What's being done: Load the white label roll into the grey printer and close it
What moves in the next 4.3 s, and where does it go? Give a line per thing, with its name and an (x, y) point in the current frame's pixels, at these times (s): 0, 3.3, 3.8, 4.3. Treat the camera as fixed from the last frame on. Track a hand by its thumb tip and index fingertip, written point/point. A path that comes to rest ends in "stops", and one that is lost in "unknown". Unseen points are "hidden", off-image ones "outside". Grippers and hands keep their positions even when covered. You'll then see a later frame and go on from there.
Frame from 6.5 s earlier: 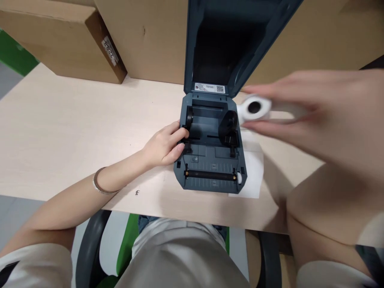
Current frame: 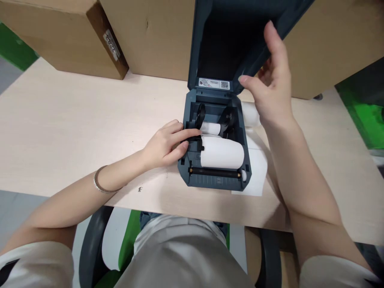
large white label roll: (250, 114) (251, 111) (277, 106) (273, 106)
left hand: (188, 143)/(201, 133) (189, 141)/(190, 138) stops
right hand: (243, 80)/(260, 26) (248, 126)/(244, 114) (275, 121)/(278, 95) (255, 139)/(257, 92)

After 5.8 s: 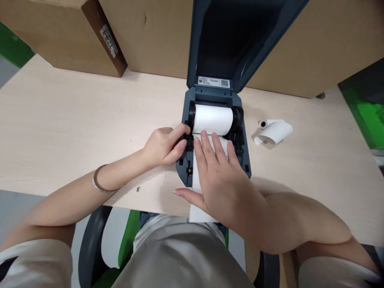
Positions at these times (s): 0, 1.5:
left hand: (188, 141)/(190, 136) (200, 180)/(204, 192)
right hand: (172, 187)/(196, 140) (316, 30)/(269, 26)

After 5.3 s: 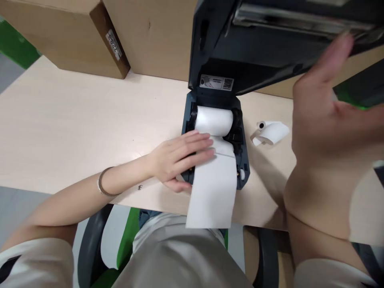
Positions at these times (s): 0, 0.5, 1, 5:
left hand: (189, 193)/(215, 162) (181, 161)/(198, 133) (189, 138)/(194, 135) (187, 136)/(191, 138)

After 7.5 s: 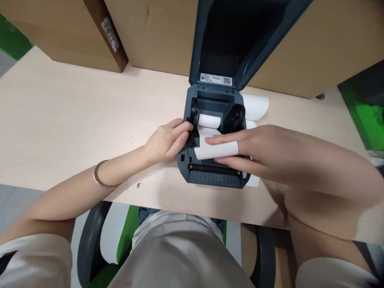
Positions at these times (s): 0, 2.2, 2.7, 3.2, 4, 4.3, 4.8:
grey printer with hinged lid: (236, 38) (234, 39) (268, 93) (226, 129) (226, 127) (236, 123) (234, 69)
left hand: (188, 134)/(191, 135) (205, 182)/(208, 190) (203, 186)/(203, 210) (203, 184)/(208, 188) (204, 188)/(211, 199) unknown
right hand: (218, 153)/(206, 152) (303, 44)/(252, 37) (324, 29)/(247, 50) (245, 152)/(221, 95) (225, 185)/(209, 125) (253, 184)/(235, 122) unknown

